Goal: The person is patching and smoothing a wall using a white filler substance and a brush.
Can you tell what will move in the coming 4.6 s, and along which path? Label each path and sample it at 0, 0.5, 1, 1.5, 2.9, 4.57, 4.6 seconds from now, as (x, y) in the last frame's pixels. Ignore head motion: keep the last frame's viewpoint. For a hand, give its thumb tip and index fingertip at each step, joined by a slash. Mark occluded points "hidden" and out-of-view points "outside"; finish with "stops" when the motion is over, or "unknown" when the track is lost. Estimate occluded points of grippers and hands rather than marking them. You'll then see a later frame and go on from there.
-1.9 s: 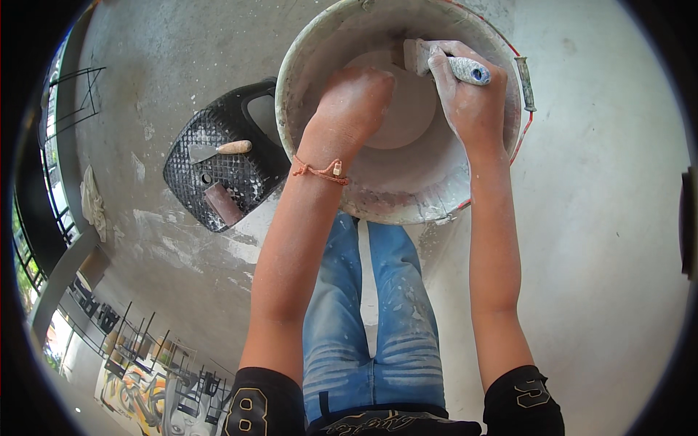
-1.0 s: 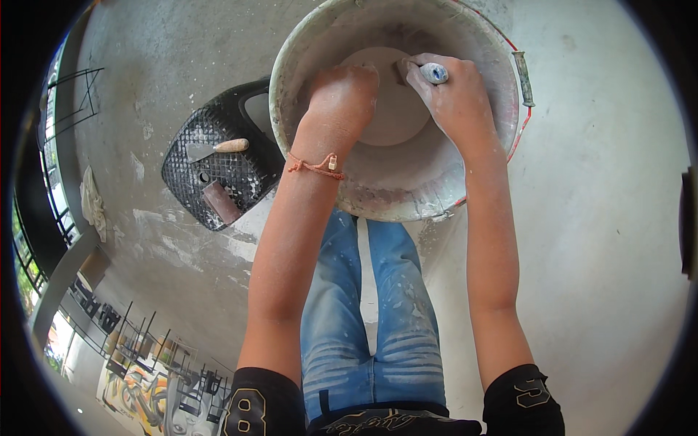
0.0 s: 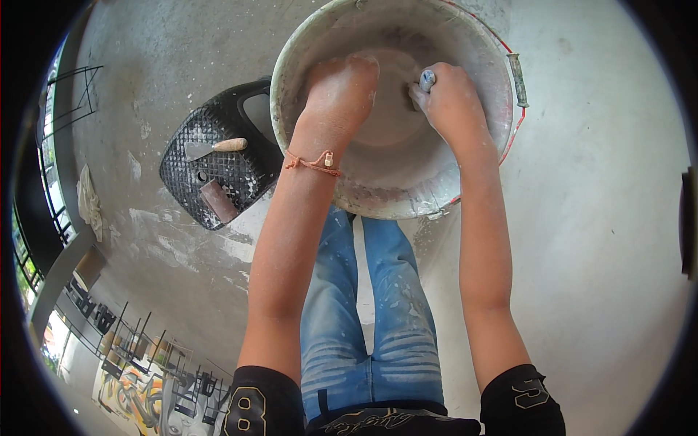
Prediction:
paintbrush with blue-and-white handle: (420, 88) (412, 75) (408, 114) (410, 91) (424, 69) (416, 58) (415, 57)
right hand: (417, 86)/(427, 87) (402, 73)/(413, 68) (401, 108)/(417, 104) (409, 83)/(419, 78) (419, 64)/(422, 69) (401, 57)/(404, 47) (399, 57)/(402, 46)

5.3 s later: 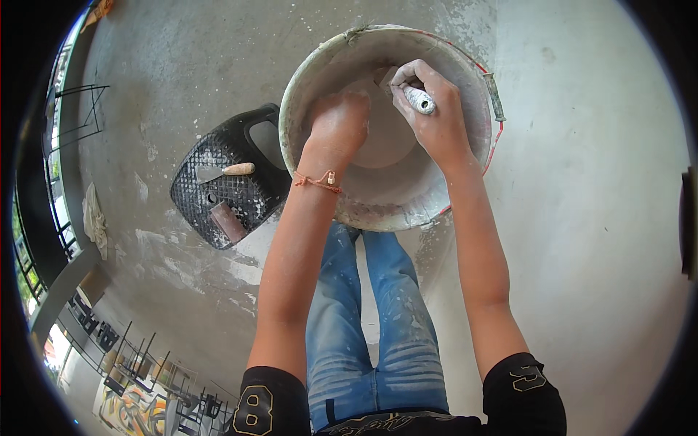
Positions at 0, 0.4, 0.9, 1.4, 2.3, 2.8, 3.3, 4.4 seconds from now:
paintbrush with blue-and-white handle: (405, 92) (405, 84) (369, 105) (360, 106) (384, 101) (375, 103) (377, 97) (390, 88)
left hand: (353, 118)/(355, 111) (354, 121)/(357, 117) (347, 124)/(349, 121) (341, 126)/(343, 119) (348, 125)/(349, 125) (352, 125)/(350, 125) (351, 124)/(351, 120) (345, 126)/(345, 123)
right hand: (398, 92)/(399, 84) (399, 84)/(400, 73) (364, 107)/(371, 101) (366, 111)/(366, 99) (377, 100)/(382, 95) (378, 106)/(385, 104) (379, 99)/(383, 94) (368, 84)/(381, 99)

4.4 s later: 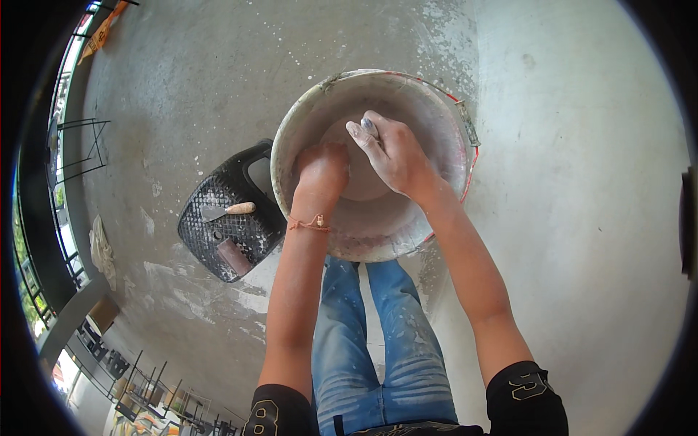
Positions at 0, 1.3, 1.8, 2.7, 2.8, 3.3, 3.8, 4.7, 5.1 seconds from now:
paintbrush with blue-and-white handle: (372, 130) (364, 137) (373, 153) (389, 183) (389, 176) (374, 130) (399, 186) hidden hidden
left hand: (336, 165)/(336, 161) (334, 166)/(330, 165) (335, 146)/(332, 143) (332, 151)/(328, 147) (334, 149)/(332, 145) (339, 153)/(337, 150) (344, 173)/(345, 158) unknown
right hand: (351, 130)/(366, 141) (336, 135)/(356, 148) (364, 93)/(376, 113) (329, 137)/(367, 166) (335, 130)/(371, 165) (351, 128)/(374, 140) (387, 182)/(389, 164) unknown

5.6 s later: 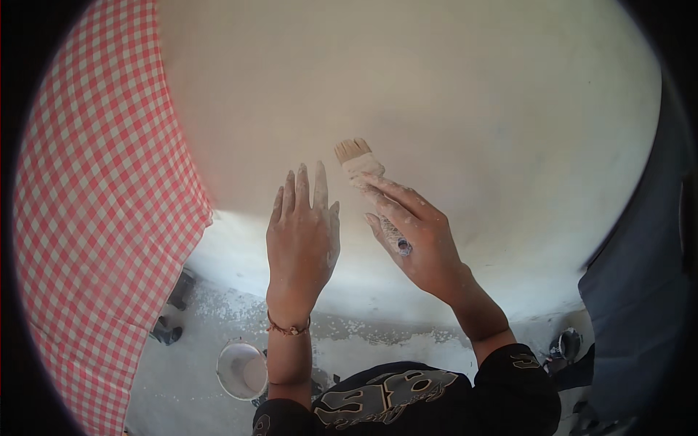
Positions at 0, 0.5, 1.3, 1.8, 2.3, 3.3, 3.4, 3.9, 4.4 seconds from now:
paintbrush with blue-and-white handle: (373, 191) (495, 121) outside (463, 5) outside (444, 7) outside (431, 14) outside
left hand: (331, 206)/(314, 165) (429, 116)/(432, 76) (434, 17)/outside (447, 29)/outside (444, 33)/outside (443, 46)/outside (446, 46)/outside (431, 48)/outside (424, 41)/outside
right hand: (370, 221)/(363, 189) (494, 144)/(492, 118) outside (456, 5)/(459, 2) outside (440, 16)/(450, 9) outside (433, 23)/(428, 11) outside

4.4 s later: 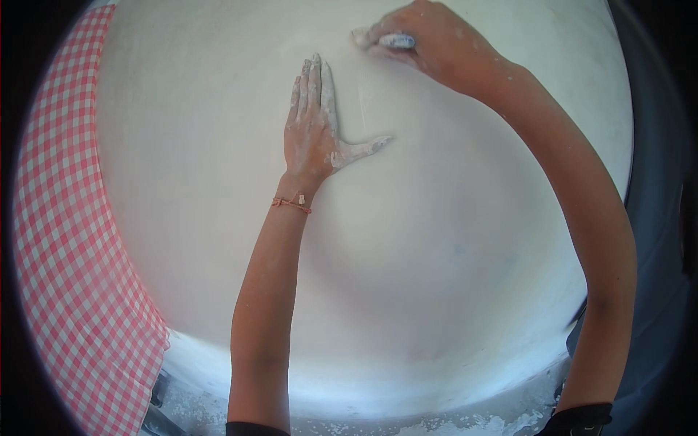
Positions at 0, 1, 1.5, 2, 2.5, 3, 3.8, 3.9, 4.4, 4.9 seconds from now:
paintbrush with blue-and-white handle: (380, 39) (370, 93) (379, 165) (390, 108) (442, 164) (505, 177) (522, 151) (507, 132) (496, 124) (496, 171)
left hand: (387, 139)/(323, 63) (378, 146)/(310, 68) (357, 168)/(303, 111) (357, 194)/(312, 138) (432, 213)/(399, 144) (495, 186)/(468, 120) (462, 149)/(475, 102) (497, 165)/(475, 103) (490, 157)/(466, 98) (482, 168)/(464, 112)
right hand: (382, 52)/(377, 41) (370, 117)/(357, 101) (397, 176)/(389, 175) (396, 111)/(394, 111) (446, 168)/(438, 158) (508, 186)/(502, 177) (524, 157)/(517, 145) (510, 139)/(504, 130) (499, 133)/(495, 125) (500, 178)/(494, 169)

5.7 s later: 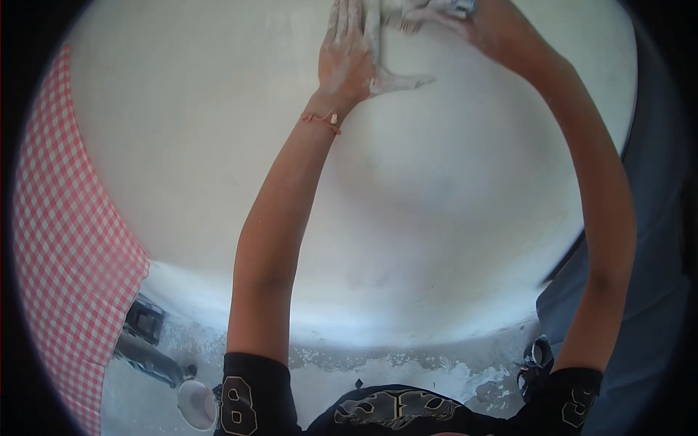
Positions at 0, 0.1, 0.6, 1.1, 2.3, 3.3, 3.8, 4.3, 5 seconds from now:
paintbrush with blue-and-white handle: (429, 10) (429, 3) (420, 5) (409, 7) outside (505, 105) (506, 49) (494, 71) (471, 55)
left hand: (418, 81)/outside (418, 79)/outside (422, 73)/outside (413, 77)/outside (376, 65)/outside (504, 137)/(463, 44) (505, 109)/(477, 22) (471, 135)/(433, 43) (446, 125)/(405, 34)
right hand: (423, 29)/(402, 11) outside outside (397, 16)/(390, 7) (339, 16)/(339, 8) (510, 118)/(502, 104) (507, 60)/(501, 44) (496, 80)/(487, 64) (478, 68)/(469, 55)

